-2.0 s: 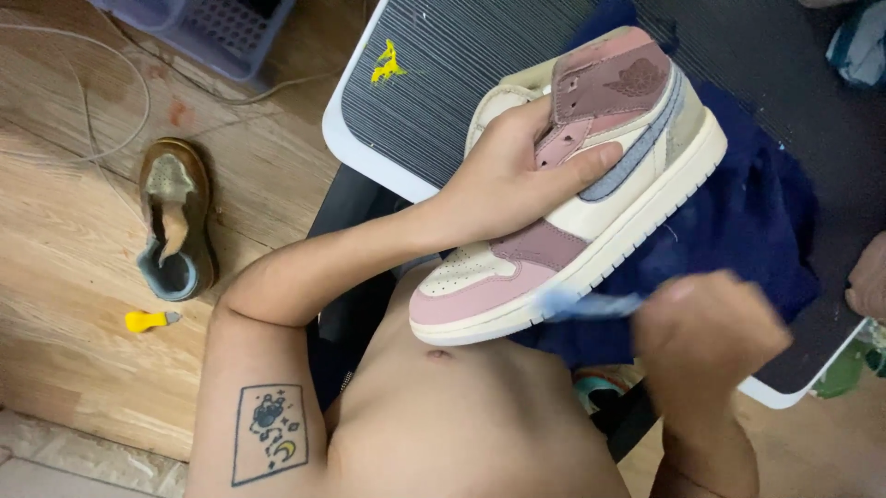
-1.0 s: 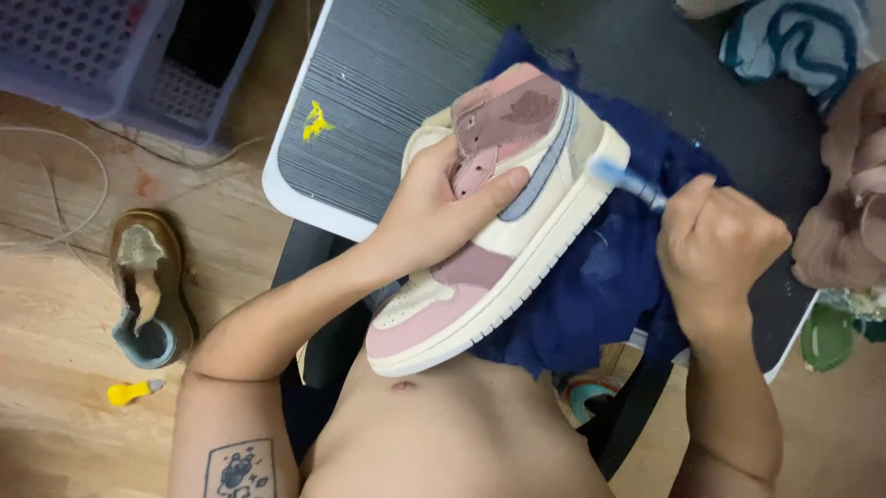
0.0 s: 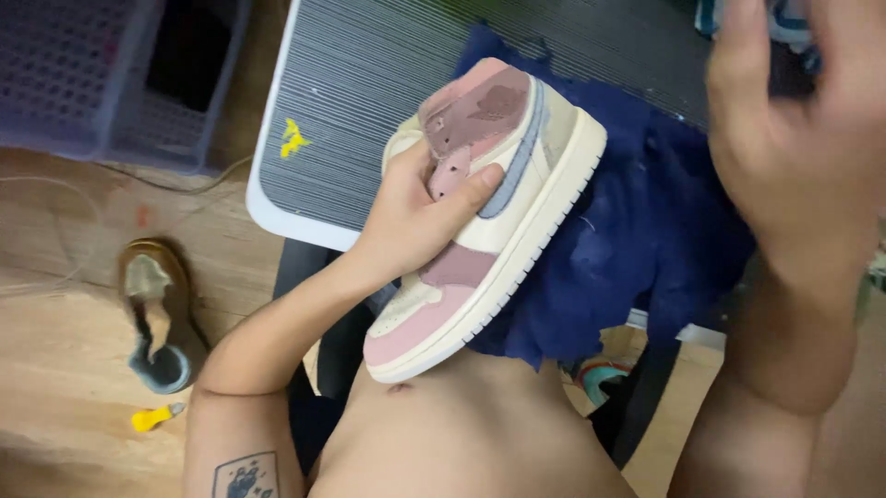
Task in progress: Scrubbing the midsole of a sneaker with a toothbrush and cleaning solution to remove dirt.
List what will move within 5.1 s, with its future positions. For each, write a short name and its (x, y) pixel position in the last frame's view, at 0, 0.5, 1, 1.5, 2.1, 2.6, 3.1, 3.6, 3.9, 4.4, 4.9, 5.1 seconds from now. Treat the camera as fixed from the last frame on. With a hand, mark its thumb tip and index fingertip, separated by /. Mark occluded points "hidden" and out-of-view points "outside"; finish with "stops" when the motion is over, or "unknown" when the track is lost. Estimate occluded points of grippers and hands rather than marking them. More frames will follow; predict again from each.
pink and cream high-top sneaker: (487, 219) (487, 218) (485, 221) (482, 219) (479, 217) (480, 216) (477, 213) (478, 208) (478, 198) (491, 196) stops
navy blue cloth: (623, 228) (623, 228) (645, 186) (611, 198) (613, 180) (613, 183) (604, 203) (604, 213) (585, 220) (575, 259) (581, 265) (578, 266)

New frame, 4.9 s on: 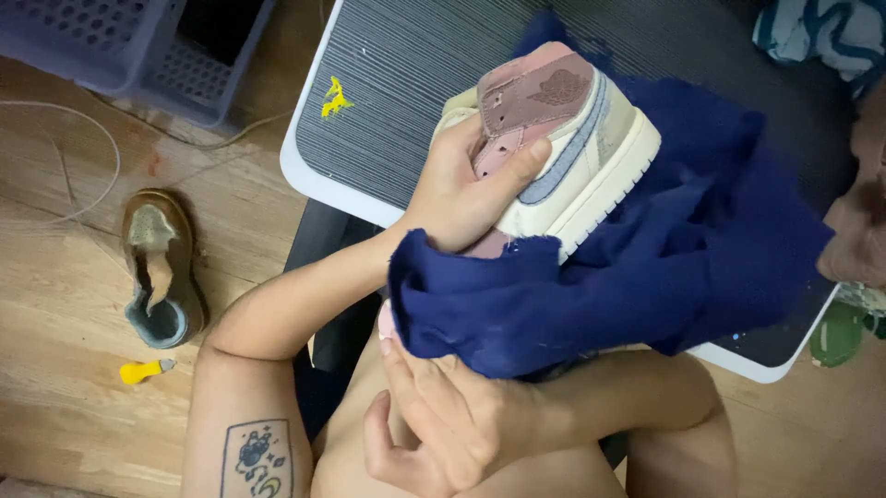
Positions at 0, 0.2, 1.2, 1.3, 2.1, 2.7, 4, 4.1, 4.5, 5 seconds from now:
pink and cream high-top sneaker: (533, 180) (534, 182) (531, 198) (537, 198) (581, 205) (520, 168) (488, 164) (490, 164) (496, 163) (495, 158)
navy blue cloth: (644, 256) (630, 257) (638, 222) (647, 237) (653, 277) (636, 230) (633, 217) stops
left hand: (546, 139)/(551, 111) (544, 144)/(552, 107) (549, 145)/(559, 122) (552, 146)/(562, 126) (544, 210)/(470, 220) (518, 182)/(503, 91) (562, 214)/(535, 84) (562, 211)/(541, 87) (565, 212)/(552, 95) (545, 196)/(528, 90)
right hand: (392, 409)/(396, 406) (391, 419)/(399, 409) (691, 190)/(667, 153) (687, 140)/(671, 128) (709, 145)/(679, 122) (703, 155)/(667, 124) (700, 160)/(669, 123) (700, 162)/(670, 125) (702, 159)/(669, 125) (700, 155)/(667, 125)

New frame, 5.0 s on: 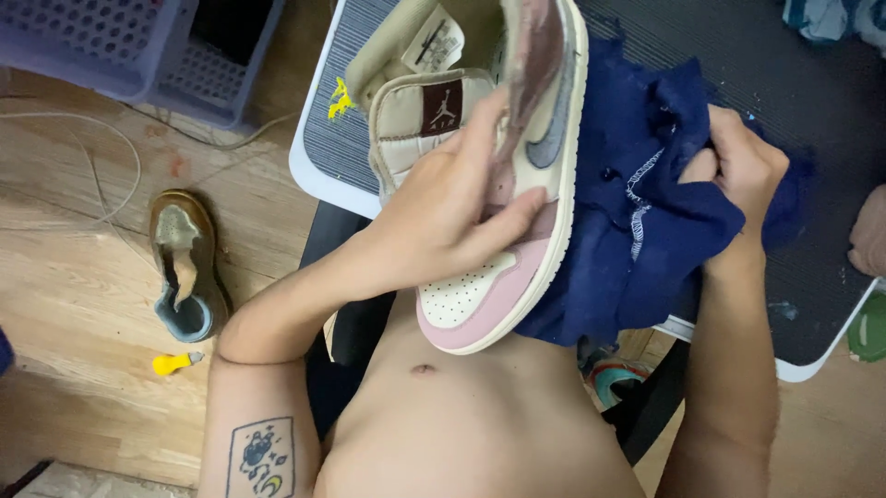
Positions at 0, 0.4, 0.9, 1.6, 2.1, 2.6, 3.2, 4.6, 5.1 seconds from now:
pink and cream high-top sneaker: (491, 159) (471, 152) (505, 158) (440, 169) (443, 137) (404, 129) (416, 187) (430, 132) (456, 121)
navy blue cloth: (640, 210) (631, 208) (627, 222) (643, 207) (603, 209) stops
left hand: (544, 196)/(523, 89) (496, 131)/(482, 46) (502, 177)/(518, 88) (471, 213)/(473, 203) (452, 196)/(447, 195) (453, 209)/(437, 207) (528, 297)/(527, 201) (508, 254)/(520, 208) (548, 261)/(558, 203)
right hand: (715, 146)/(679, 115) (717, 146)/(680, 111) (716, 151)/(678, 118) (711, 130)/(676, 108) (707, 110)/(690, 75) outside outside outside (789, 49)/(789, 23)

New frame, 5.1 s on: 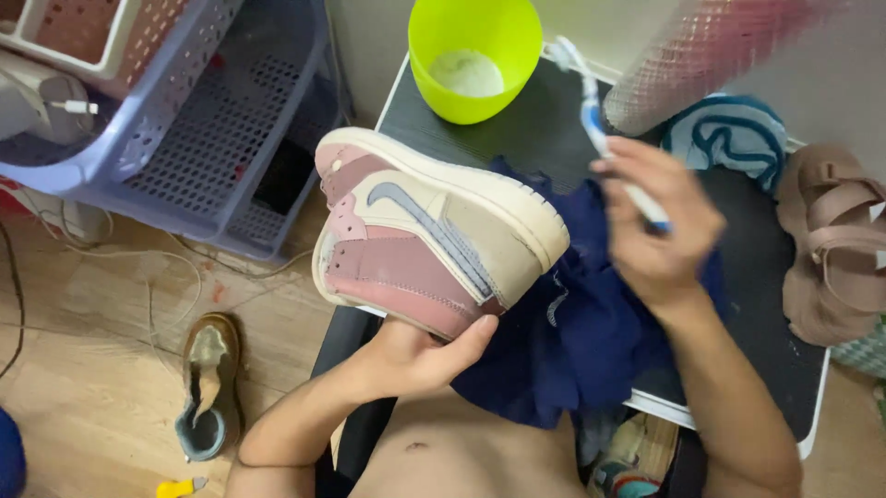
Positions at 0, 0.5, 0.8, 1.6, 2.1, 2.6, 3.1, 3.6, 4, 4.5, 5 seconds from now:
blue and white toothbrush: (606, 149) (630, 292) (640, 271) (539, 225) (511, 226) (502, 224) (521, 215) (525, 202) (494, 203) (494, 206) (494, 196)
left hand: (498, 320)/(498, 279) (491, 363)/(521, 338) (483, 339)/(499, 328) (442, 341)/(465, 326) (447, 332)/(427, 339) (457, 321)/(436, 326) (421, 299)/(412, 301) (418, 294)/(414, 294) (456, 317)/(452, 315) (453, 324)/(457, 317) (449, 322)/(445, 321)
right hand: (610, 181)/(606, 169) (677, 328)/(646, 318) (641, 280)/(653, 291) (548, 239)/(541, 252) (517, 238)/(540, 210) (514, 239)/(530, 214) (506, 226)/(514, 233) (544, 184)/(522, 186) (566, 159)/(526, 180) (543, 188)/(523, 186) (518, 210)/(516, 169)

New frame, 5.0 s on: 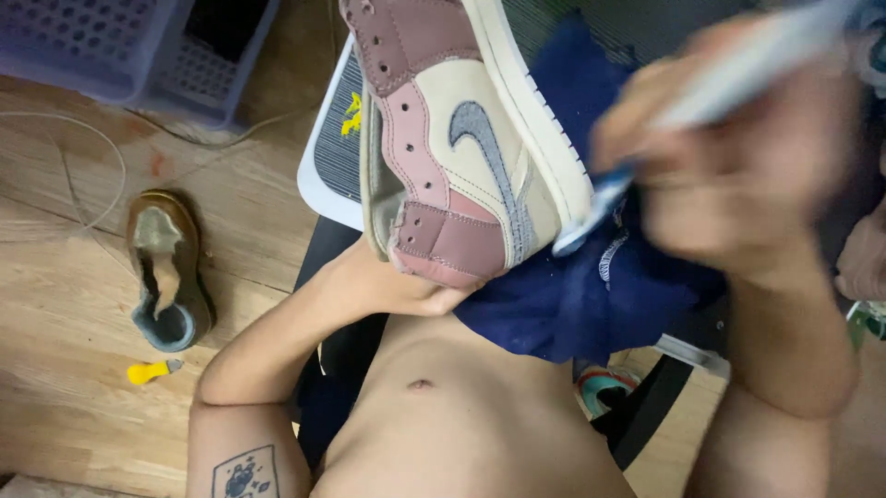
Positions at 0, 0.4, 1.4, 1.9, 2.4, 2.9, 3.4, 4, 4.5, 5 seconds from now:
blue and white toothbrush: (671, 122) (665, 143) (692, 179) (682, 177) (646, 144) (661, 124) (671, 133) (616, 137) (601, 116) (616, 107)
left hand: (479, 260)/(471, 255) (477, 255)/(475, 248) (472, 262)/(466, 261) (468, 256)/(470, 245) (471, 271)/(479, 250) (475, 271)/(473, 264) (475, 269)/(482, 259) (474, 267)/(483, 252) (479, 267)/(497, 230) (475, 267)/(473, 263)
right hand: (650, 132)/(707, 61) (691, 158)/(741, 69) (767, 132)/(671, 169) (745, 165)/(681, 218) (683, 151)/(672, 152) (663, 141)/(684, 116) (665, 144)/(701, 100) (619, 152)/(639, 105) (636, 81)/(627, 70) (651, 98)/(651, 67)

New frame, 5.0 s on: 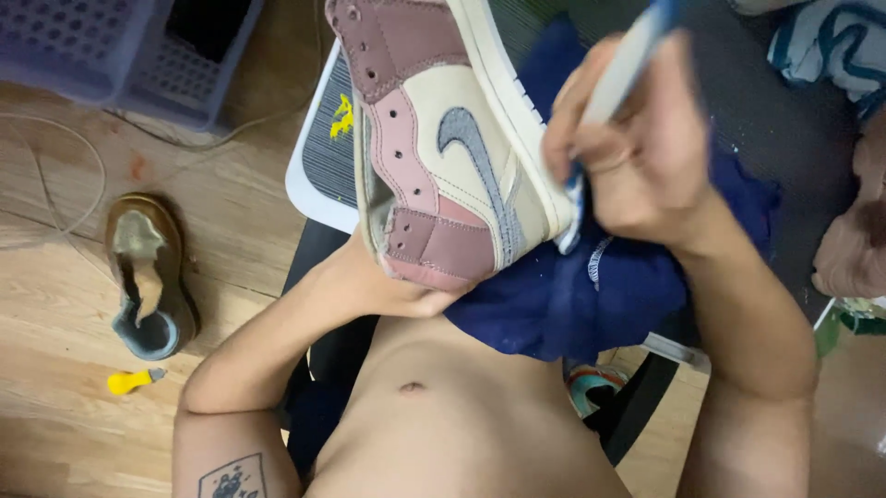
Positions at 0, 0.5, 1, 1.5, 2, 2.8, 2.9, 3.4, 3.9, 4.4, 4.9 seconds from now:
blue and white toothbrush: (601, 111) (621, 123) (644, 116) (683, 149) (663, 150) (654, 114) (578, 149) (604, 116) (614, 115) (618, 145) (673, 164)
right hand: (634, 103)/(633, 73) (664, 116)/(641, 120) (733, 95)/(667, 129) (721, 123)/(620, 167) (611, 154)/(645, 130) (632, 122)/(670, 78) (616, 121)/(621, 113) (662, 79)/(663, 20) (668, 80)/(651, 65) (755, 77)/(671, 115) (766, 171)/(672, 202)

